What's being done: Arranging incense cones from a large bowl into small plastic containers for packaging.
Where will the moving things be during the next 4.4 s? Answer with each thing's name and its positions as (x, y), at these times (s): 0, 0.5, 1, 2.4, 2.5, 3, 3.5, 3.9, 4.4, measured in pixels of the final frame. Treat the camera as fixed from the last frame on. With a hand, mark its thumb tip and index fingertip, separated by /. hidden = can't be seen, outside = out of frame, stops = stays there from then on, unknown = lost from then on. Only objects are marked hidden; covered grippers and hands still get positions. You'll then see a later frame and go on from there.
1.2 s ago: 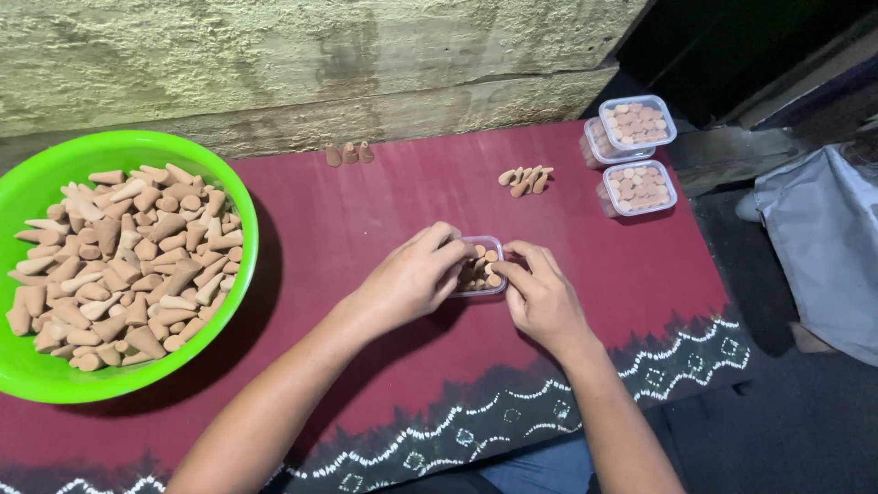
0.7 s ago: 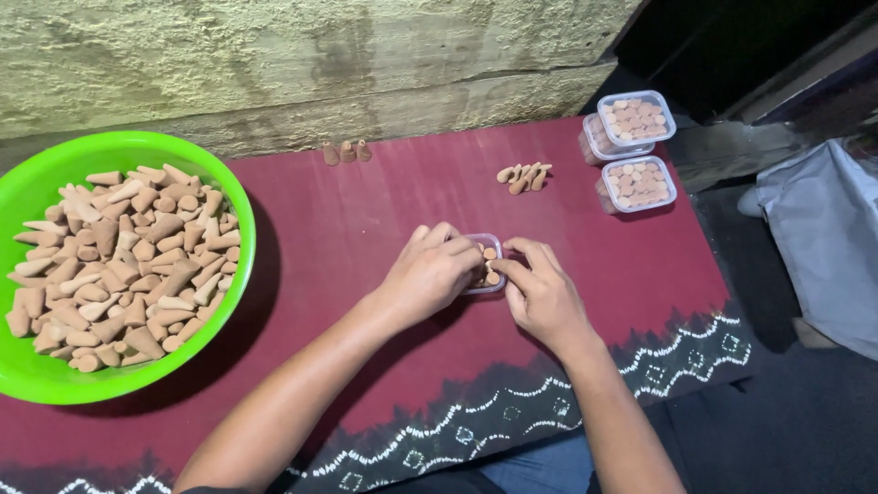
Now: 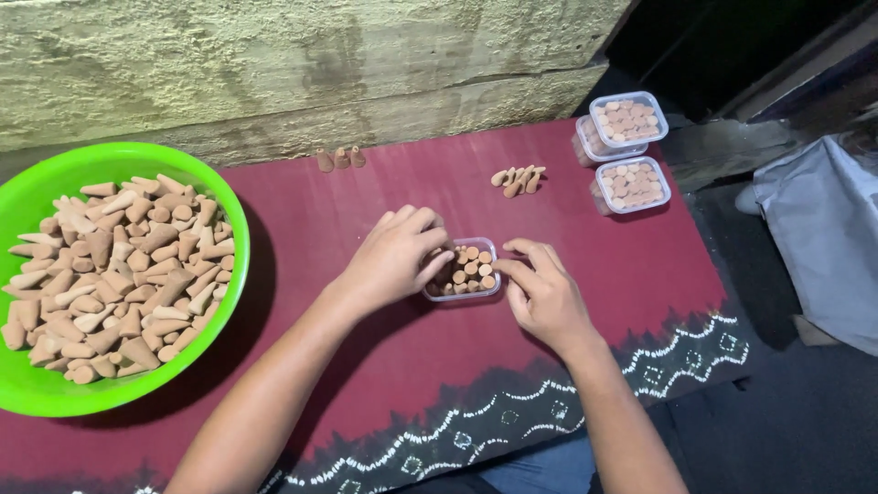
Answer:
small tan incense cone: (521, 180) (516, 190) (475, 270) stops
left hand: (443, 261)/(437, 253) (445, 279)/(452, 263) (452, 284)/(454, 267) (444, 283)/(446, 267) (447, 282)/(446, 267) (451, 288)/(445, 268) stops
right hand: (516, 275)/(497, 267) (522, 208)/(508, 199) (500, 272)/(476, 271) (491, 277)/(469, 279) (490, 278)/(468, 278) (491, 277)/(470, 277) (493, 280)/(469, 274) (498, 281)/(475, 274) (501, 279)/(476, 271)

